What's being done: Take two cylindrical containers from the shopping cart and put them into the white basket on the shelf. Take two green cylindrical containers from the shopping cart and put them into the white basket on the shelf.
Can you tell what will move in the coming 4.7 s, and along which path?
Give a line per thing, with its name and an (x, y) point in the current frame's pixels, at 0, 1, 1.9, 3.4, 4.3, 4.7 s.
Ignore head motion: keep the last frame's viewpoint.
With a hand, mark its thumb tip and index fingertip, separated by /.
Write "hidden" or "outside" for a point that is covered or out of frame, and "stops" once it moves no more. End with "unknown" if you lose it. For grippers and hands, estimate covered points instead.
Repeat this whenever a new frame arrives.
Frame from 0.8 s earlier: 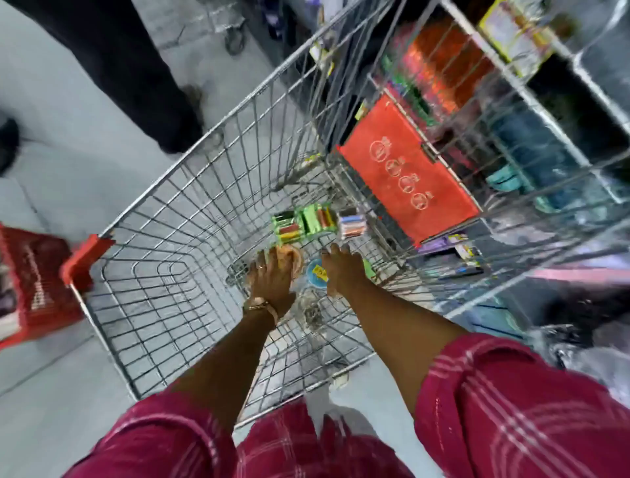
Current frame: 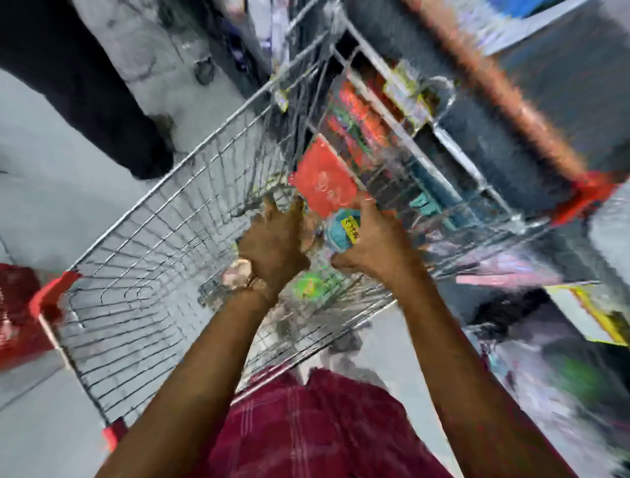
orange-lidded cylindrical container: (307, 232) outside outside hidden hidden outside
blue-lidded cylindrical container: (344, 231) outside outside hidden hidden outside
green-lidded cylindrical container: hidden hidden hidden (247, 254) (381, 111) outside
green-lidded cylindrical container: hidden hidden hidden (261, 248) (481, 123) outside
left hand: (303, 263)/(295, 203) outside outside (241, 269)/(246, 236) (402, 151)/(368, 89) outside
right hand: (326, 262)/(352, 207) outside outside (275, 266)/(267, 231) (411, 158)/(482, 114) outside

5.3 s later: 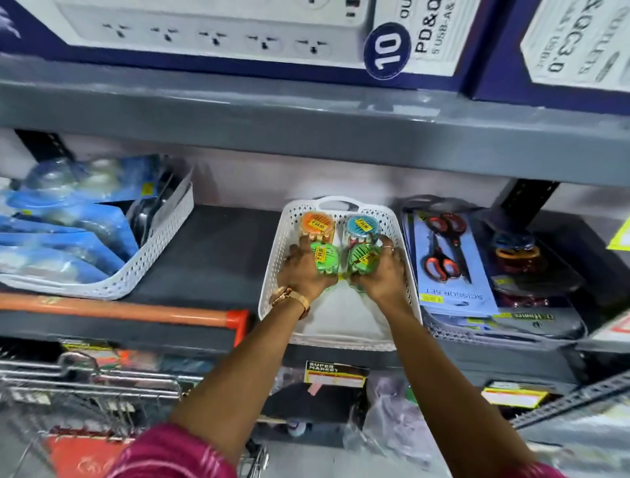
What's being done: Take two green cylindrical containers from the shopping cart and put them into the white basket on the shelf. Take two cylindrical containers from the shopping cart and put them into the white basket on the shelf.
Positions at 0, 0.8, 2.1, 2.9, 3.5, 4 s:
green-lidded cylindrical container: outside outside outside (200, 315) (328, 295) (325, 300)
purple-lidded cylindrical container: hidden hidden outside (261, 306) (368, 293) (363, 300)
left hand: (339, 280)/(306, 239) (161, 353)/(113, 310) outside (227, 351)/(171, 287) (346, 324)/(322, 277) (346, 321)/(316, 272)
right hand: (347, 279)/(380, 241) (153, 388)/(151, 338) outside (221, 354)/(256, 277) (349, 314)/(379, 274) (346, 325)/(374, 275)

